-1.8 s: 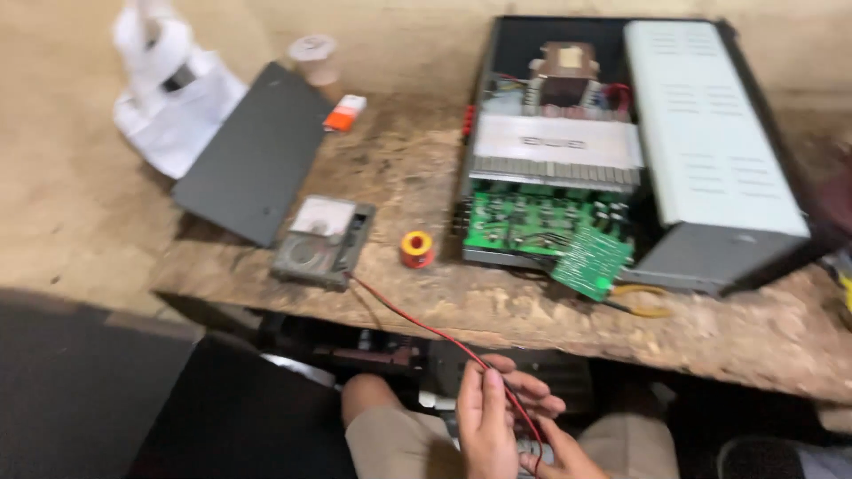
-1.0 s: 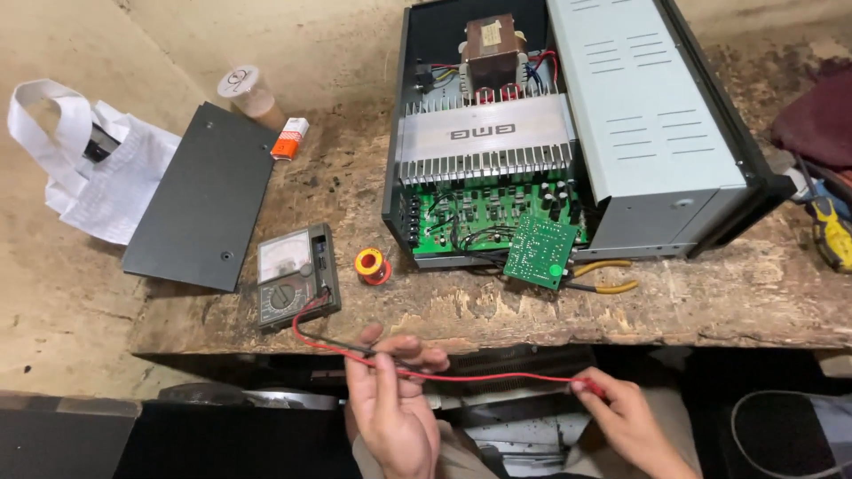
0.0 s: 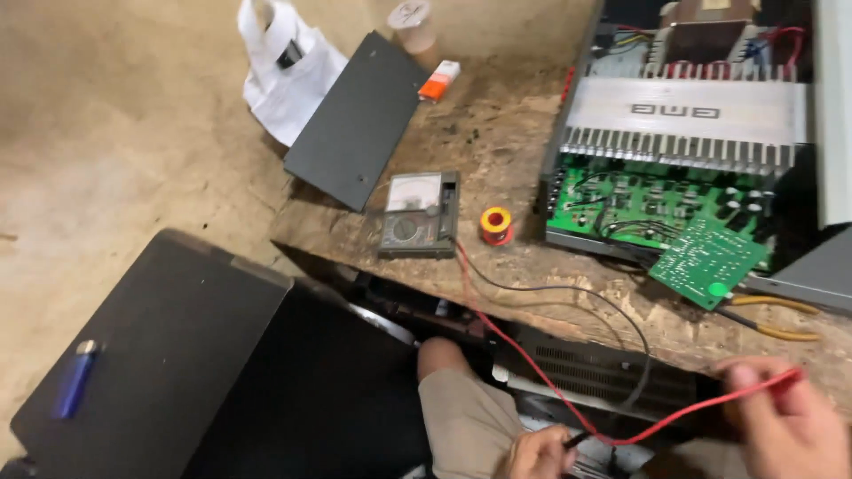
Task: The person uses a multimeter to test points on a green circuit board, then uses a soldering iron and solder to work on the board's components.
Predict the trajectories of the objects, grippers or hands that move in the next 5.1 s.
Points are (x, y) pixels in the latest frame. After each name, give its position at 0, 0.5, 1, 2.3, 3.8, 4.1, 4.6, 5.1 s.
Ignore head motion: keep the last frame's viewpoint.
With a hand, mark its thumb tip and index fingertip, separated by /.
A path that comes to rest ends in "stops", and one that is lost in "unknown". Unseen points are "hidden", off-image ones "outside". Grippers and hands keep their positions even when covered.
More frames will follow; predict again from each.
red test probe with lead: (783, 381) (603, 409) (696, 426) (767, 209) (746, 230) (749, 228) (752, 232) (749, 236)
black test probe with lead: (578, 439) (587, 360) (620, 238) (669, 309) (676, 304) stops
left hand: (540, 423)/(573, 440) (597, 472)/outside outside (679, 264)/(664, 234) (691, 285)/(674, 226) stops
right hand: (721, 373)/(698, 379) (622, 436)/(600, 394) (700, 412)/(695, 407) (725, 229)/(709, 218) (717, 242)/(700, 226) (719, 244)/(704, 228) (718, 247)/(702, 230) (717, 250)/(698, 235)

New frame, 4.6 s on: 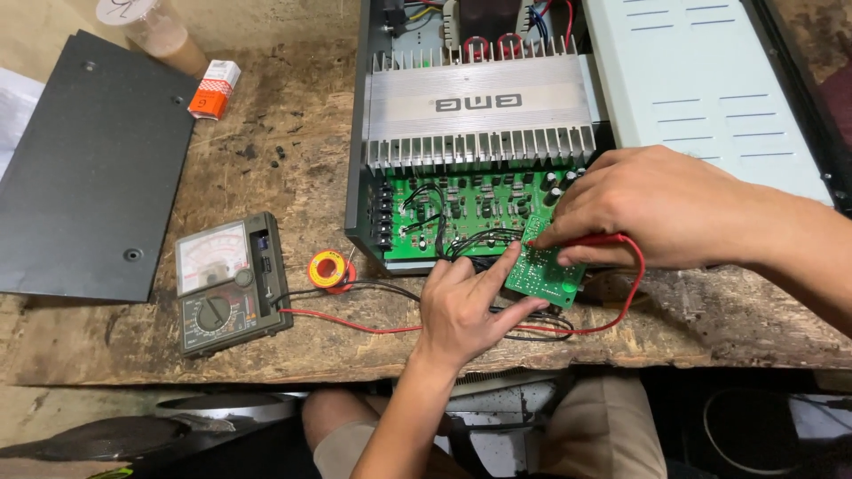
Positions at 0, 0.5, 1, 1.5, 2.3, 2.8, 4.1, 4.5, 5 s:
red test probe with lead: (586, 241) (585, 246) (584, 239) (585, 242) (595, 226) stops
right hand: (561, 268)/(541, 243) (561, 272)/(539, 250) (560, 262)/(542, 243) (563, 269)/(544, 252) (564, 247)/(570, 237) (564, 241)/(588, 239) (566, 246)/(593, 243) (566, 244)/(578, 238) (569, 241)/(575, 233)

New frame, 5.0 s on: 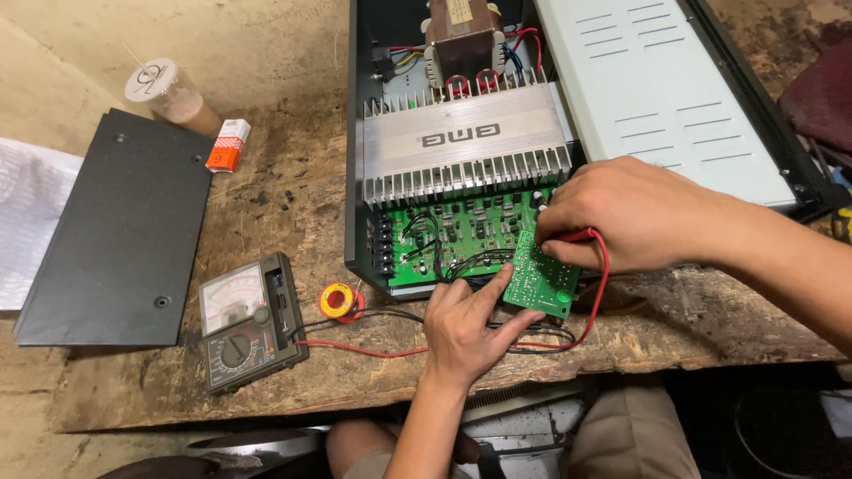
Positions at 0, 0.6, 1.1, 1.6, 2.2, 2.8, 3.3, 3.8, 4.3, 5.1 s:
right hand: (547, 255)/(554, 247) (545, 253)/(569, 248) (546, 257)/(564, 252) (542, 246)/(559, 247) (542, 255)/(548, 245) (539, 250)/(541, 237) (535, 252)/(536, 239) (537, 251)/(537, 240) (542, 251)/(544, 241) (542, 244)/(544, 234)

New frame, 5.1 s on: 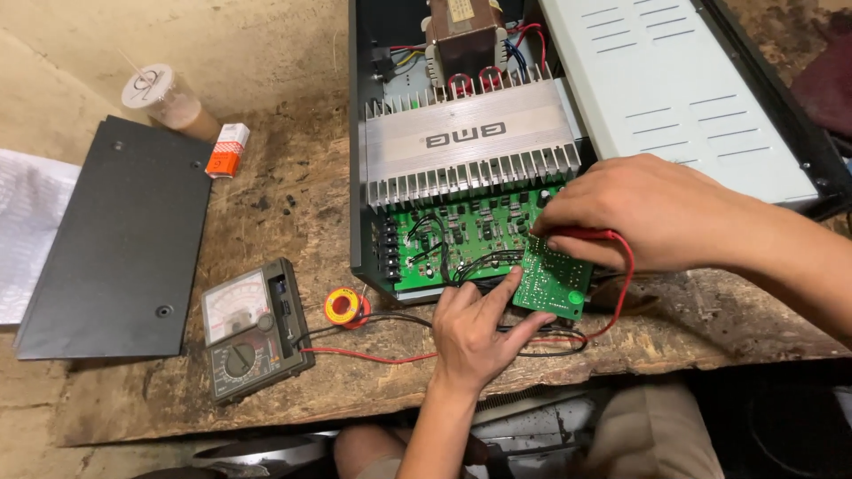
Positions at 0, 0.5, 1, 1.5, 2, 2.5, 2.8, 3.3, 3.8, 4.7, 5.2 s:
right hand: (552, 246)/(554, 235) (561, 264)/(587, 254) (559, 255)/(587, 250) (555, 256)/(578, 249) (556, 254)/(586, 251) (557, 246)/(580, 244) (560, 251)/(591, 247) (560, 254)/(587, 249) (562, 240)/(596, 241) stops

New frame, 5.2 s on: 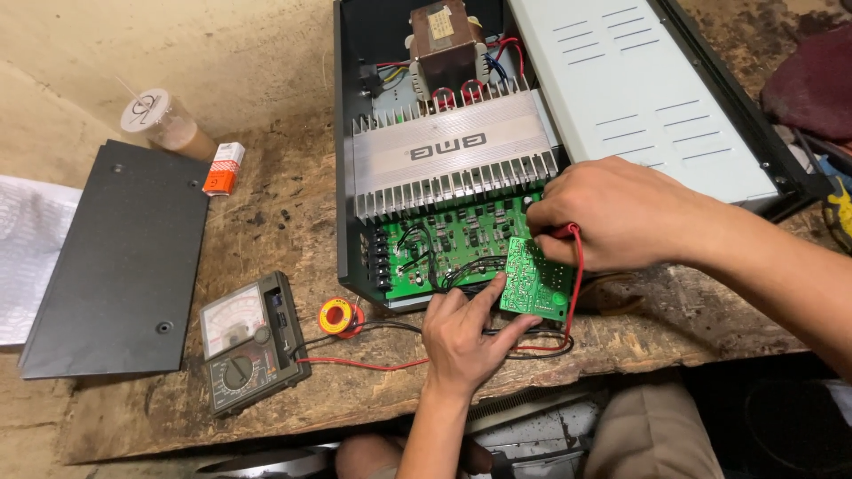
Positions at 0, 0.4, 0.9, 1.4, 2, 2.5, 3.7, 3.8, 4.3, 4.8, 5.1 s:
red test probe with lead: (563, 232) (562, 232) (563, 232) (561, 231) (560, 234) (560, 236) (558, 238) (558, 235) (558, 239) (554, 242) (568, 263)
right hand: (541, 242)/(567, 243) (544, 244)/(573, 243) (545, 242)/(569, 239) (536, 245)/(566, 242) (531, 255)/(555, 247) (537, 251)/(566, 245) (536, 255)/(561, 250) (530, 251)/(559, 247) (532, 262)/(546, 254) (530, 268)/(534, 258) (533, 280)/(558, 268)

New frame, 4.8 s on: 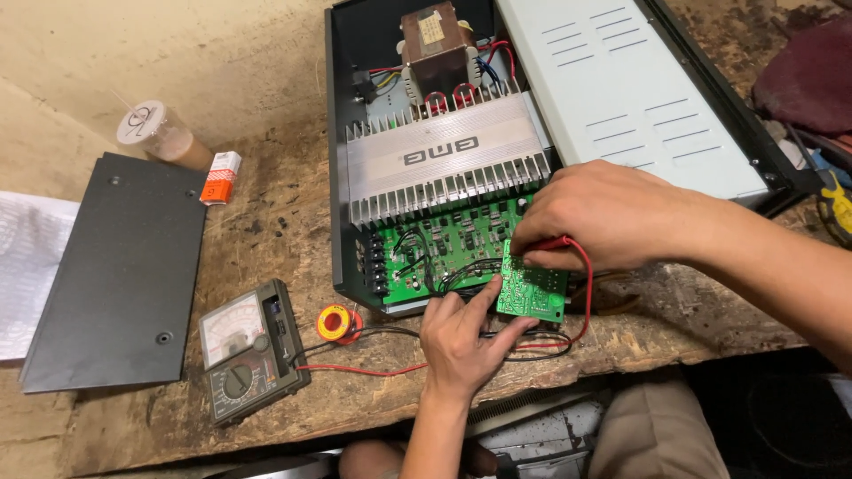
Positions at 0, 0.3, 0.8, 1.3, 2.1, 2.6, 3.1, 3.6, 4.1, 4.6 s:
red test probe with lead: (549, 243) (563, 264) (545, 329) (542, 328) (550, 318) (559, 321) (568, 317) (565, 308) (571, 311) (575, 318)
black test probe with lead: (537, 347) (539, 350) (391, 345) stops
right hand: (525, 269)/(529, 259) (529, 282)/(554, 269) (516, 317)/(511, 297) (517, 307)/(518, 295) (526, 298)/(522, 287) (536, 302)/(529, 292) (544, 293)/(532, 284) (542, 287)/(532, 284) (543, 289)/(533, 286) (547, 297)/(539, 293)

